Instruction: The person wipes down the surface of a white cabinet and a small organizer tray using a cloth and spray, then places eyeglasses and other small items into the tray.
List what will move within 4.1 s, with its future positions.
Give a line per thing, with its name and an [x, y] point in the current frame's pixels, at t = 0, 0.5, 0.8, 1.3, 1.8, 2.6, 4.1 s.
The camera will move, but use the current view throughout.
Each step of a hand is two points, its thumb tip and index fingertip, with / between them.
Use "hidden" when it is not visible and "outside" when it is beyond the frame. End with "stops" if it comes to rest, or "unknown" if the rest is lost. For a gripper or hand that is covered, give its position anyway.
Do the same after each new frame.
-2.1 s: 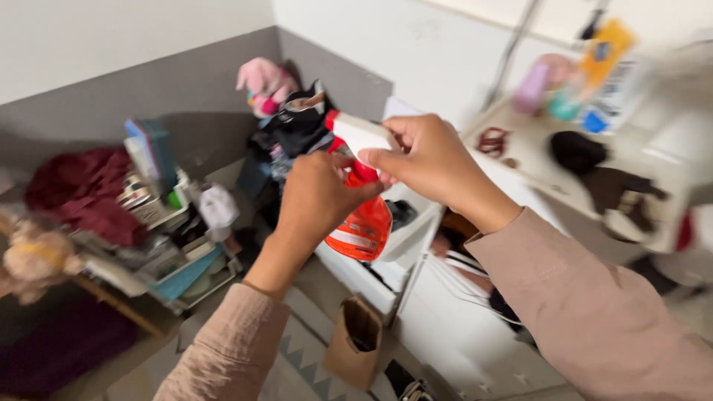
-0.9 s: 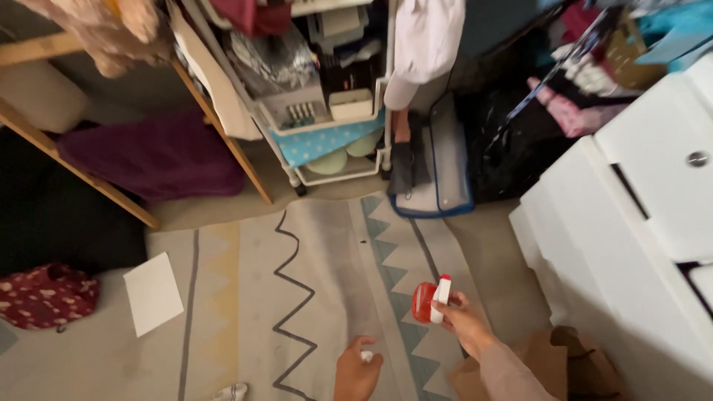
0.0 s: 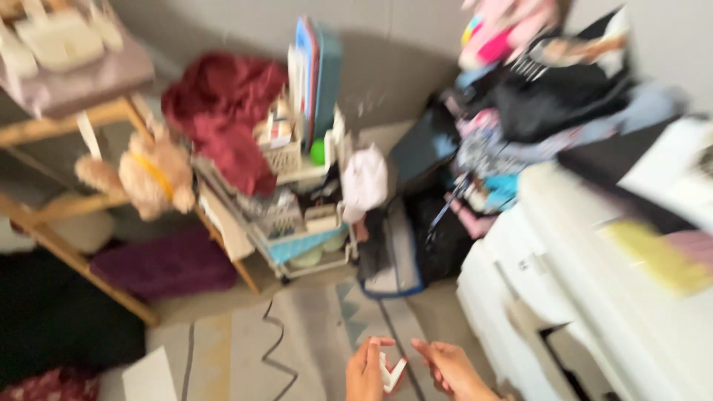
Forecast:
white rectangular organizer tray: [685, 175] [685, 175] [685, 175] [710, 179] outside hidden hidden
dark-framed eyeglasses: [667, 167] [667, 167] [667, 167] [694, 172] outside hidden hidden
crumpled dirty tissue: [391, 364] [537, 251] [651, 253] [614, 200] [706, 244] hidden hidden
left hand: [373, 340]/[390, 344] [575, 243]/[580, 248] [672, 218]/[672, 220] [626, 181]/[631, 188] outside unknown
right hand: [421, 346]/[433, 364] [693, 279]/[682, 291] outside outside outside unknown

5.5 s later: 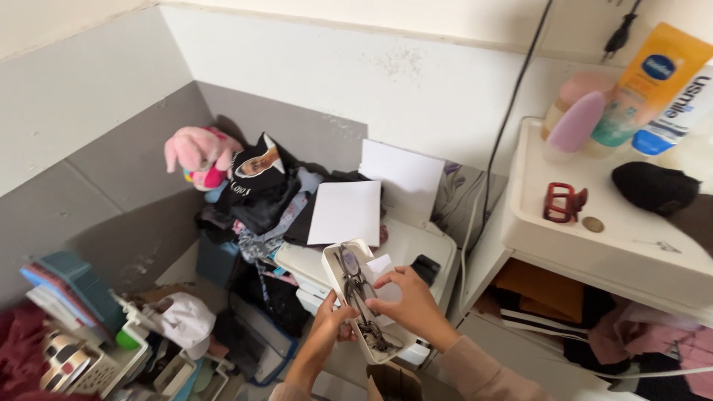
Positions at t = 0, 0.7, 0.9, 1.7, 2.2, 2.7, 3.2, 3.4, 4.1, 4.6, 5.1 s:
white rectangular organizer tray: [365, 301] [399, 299] [394, 299] [372, 302] [327, 292] [297, 281] [290, 261] [303, 253] [307, 238] [321, 245] [337, 263]
dark-framed eyeglasses: [356, 284] [403, 275] [405, 274] [392, 258] [402, 231] [356, 192] [334, 209] [341, 209] stops
small white paper slip: [381, 271] [417, 280] [417, 300] [404, 274] [411, 242] [367, 189] [347, 201] [355, 200] stops
bunch of brown and silver wristwatches: hidden hidden hidden [378, 299] [332, 284] [302, 262] [291, 243] [299, 235] [305, 223] [325, 231] [361, 238]
tangled bunch of dark bracelets: [378, 338] [408, 336] [405, 336] [386, 342] [347, 323] [322, 303] [315, 284] [323, 277] hidden hidden [367, 280]
black and white hair clip: hidden hidden hidden [359, 282] [316, 276] [284, 268] [277, 248] [289, 240] [300, 230] [314, 237] [331, 255]
small purple square packet: [350, 262] [389, 256] [382, 257] [360, 263] [312, 258] [277, 251] [271, 232] [285, 225] [294, 215] [308, 220] [316, 240]
crumpled dirty tissue: hidden hidden hidden [342, 333] hidden hidden hidden hidden hidden hidden [317, 280]
left hand: [354, 310]/[353, 292] [386, 309]/[385, 291] [380, 309]/[381, 291] [356, 314]/[357, 293] [315, 302]/[318, 291] [286, 292]/[289, 285] [279, 270]/[281, 263] [289, 264]/[292, 252] [308, 251]/[305, 242] [320, 255]/[318, 249] [334, 275]/[330, 269]
right hand: [368, 303]/[378, 286] [401, 294]/[413, 283] [399, 289]/[408, 283] [385, 265]/[396, 268] [392, 233]/[400, 234] [357, 208]/[367, 199] [334, 215]/[338, 206] [333, 209]/[336, 204] [311, 257]/[323, 236] [328, 256]/[332, 238] [364, 243]/[362, 239]

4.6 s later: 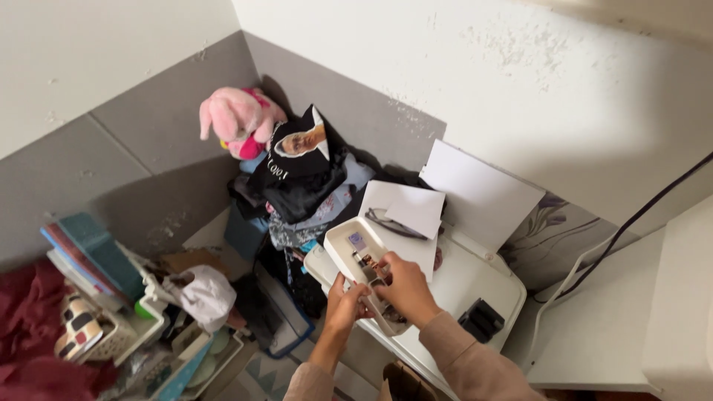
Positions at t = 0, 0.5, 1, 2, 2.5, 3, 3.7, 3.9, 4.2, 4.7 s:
white rectangular organizer tray: [368, 273] [384, 301] [364, 317] [357, 314] [364, 312] [371, 311] [399, 314] [405, 319] [409, 321] [395, 338]
bunch of brown and silver wristwatches: [381, 276] [424, 293] [442, 282] [446, 287] [459, 306] stops
tangled bunch of dark bracelets: hidden [420, 333] [400, 350] [396, 345] [401, 343] [409, 341] [435, 360] [433, 362] [443, 337] [472, 319]
black tape dispenser: [481, 321] [481, 321] [481, 321] [481, 321] [459, 361] [503, 287] stops
black and white hair clip: [361, 262] [378, 289] [369, 304] [363, 300] [370, 298] [378, 297] [411, 305] [417, 312] [416, 323] [415, 342]
brown hair clip: hidden hidden hidden hidden hidden hidden hidden hidden [447, 357] [432, 370]
small purple square packet: [356, 239] [363, 268] [342, 286] [335, 284] [343, 281] [352, 279] [387, 283] [395, 289] [404, 300] [390, 317]
crumpled dirty tissue: hidden [357, 317] [353, 330] [343, 358] hidden hidden hidden hidden hidden hidden
left hand: [366, 288]/[363, 275] [379, 318]/[374, 304] [357, 336]/[354, 321] [351, 334]/[348, 319] [357, 331]/[354, 315] [364, 331]/[363, 315] [399, 331]/[393, 315] [405, 334]/[397, 315] [404, 336]/[397, 315] [387, 353]/[383, 330]
right hand: [375, 290]/[382, 266] [423, 286]/[419, 275] [447, 270]/[441, 256] [444, 283]/[447, 275] [443, 323]/[472, 319] [488, 310]/[497, 298] [436, 380]/[425, 352] [437, 373]/[427, 354] [437, 345]/[432, 328] [466, 316]/[466, 302]

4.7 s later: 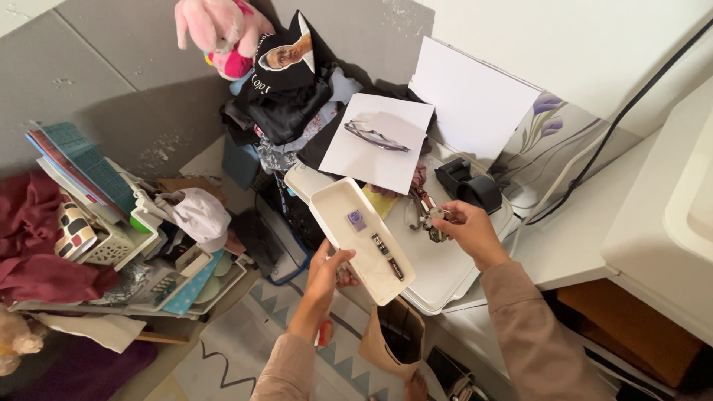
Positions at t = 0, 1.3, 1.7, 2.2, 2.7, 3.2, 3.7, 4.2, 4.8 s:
white rectangular organizer tray: [361, 241] [367, 239] [367, 242] [363, 240] [360, 234] [360, 249] [362, 266] [349, 253] [350, 249]
black and white hair clip: [380, 244] [386, 249] [424, 233] hidden hidden hidden hidden hidden hidden
brown hair clip: [396, 268] hidden [401, 269] [397, 266] [392, 257] [428, 208] hidden hidden hidden
small purple square packet: [356, 221] [368, 230] [361, 226] [356, 223] [359, 222] [356, 233] [365, 250] [435, 228] [438, 244]
left hand: [351, 251]/[350, 235] [369, 254]/[366, 250] [356, 252]/[358, 245] [353, 247]/[356, 244] [356, 245]/[356, 240] [347, 256]/[352, 250] [346, 270]/[351, 256] [334, 261]/[343, 254] [340, 259]/[349, 251]
right hand: [434, 223]/[436, 211] [391, 261]/[397, 255] [417, 221]/[424, 225] [401, 239]/[407, 237] [394, 267]/[404, 261] [420, 216]/[430, 212] [368, 265]/[356, 242] [439, 225]/[445, 218] [363, 284]/[358, 275]

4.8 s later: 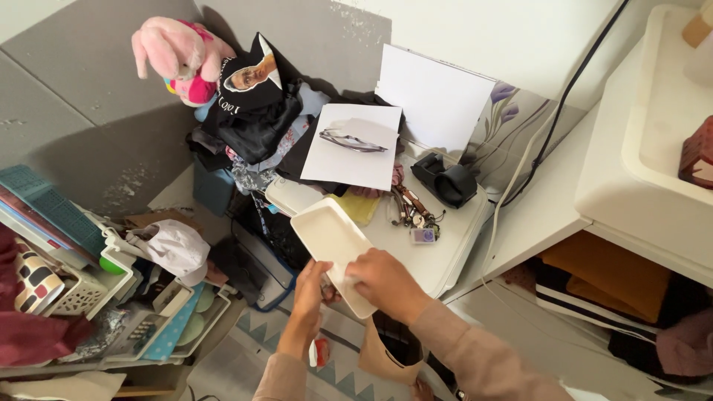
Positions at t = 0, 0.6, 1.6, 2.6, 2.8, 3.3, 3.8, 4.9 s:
red spray bottle with white trigger: [319, 352] [319, 352] [319, 352] [302, 379] [309, 378] [308, 352] [310, 367] [310, 367]
white rectangular organizer tray: [338, 254] [311, 264] [274, 387] [261, 366] [254, 368] [246, 382] [244, 380] [256, 307]
crumpled dirty tissue: [326, 287] [295, 304] outside [269, 393] [261, 397] outside outside [356, 285]
left hand: [329, 265]/[337, 256] [295, 273]/[305, 276] [270, 400]/[273, 392] [258, 378]/[257, 365] [251, 380]/[252, 368] [242, 395]/[247, 390] [237, 399]/[246, 389] [238, 338]/[264, 311]
right hand: [355, 286]/[348, 277] [406, 245]/[404, 205] [329, 340]/[322, 318] [279, 364]/[275, 364] [293, 369]/[290, 369] [308, 345]/[309, 334] [335, 345]/[324, 324] [368, 289]/[370, 279]

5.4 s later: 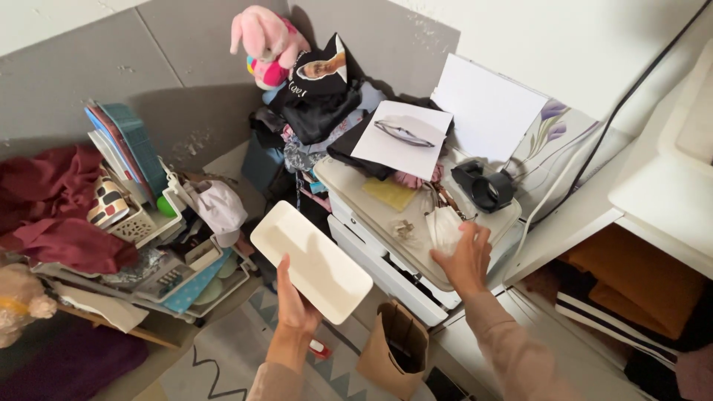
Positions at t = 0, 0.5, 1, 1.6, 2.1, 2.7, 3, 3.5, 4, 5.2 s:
white rectangular organizer tray: [312, 262] [351, 263] [338, 253] [360, 246] [380, 261] [394, 264] [370, 253] [341, 273] [299, 262] [296, 168]
white wiping tissue: [444, 231] [445, 222] [333, 288] [336, 237] [339, 183] [365, 187] [373, 224] [340, 194] [247, 172] [268, 276]
left hand: [282, 256]/[310, 243] [303, 252]/[359, 228] [296, 239]/[346, 227] [321, 233]/[374, 223] [332, 234]/[393, 225] [332, 242]/[402, 219] [311, 236]/[377, 217] [306, 268]/[347, 253] [222, 243]/[300, 223] [246, 115]/[305, 131]
right hand: [438, 248]/[463, 226] [455, 240]/[456, 219] [348, 319]/[327, 310] [347, 252]/[345, 243] [361, 212]/[346, 191] [360, 232]/[341, 215] [382, 263]/[363, 241] [352, 243]/[336, 219] [264, 218]/[247, 198] [281, 275]/[274, 260]

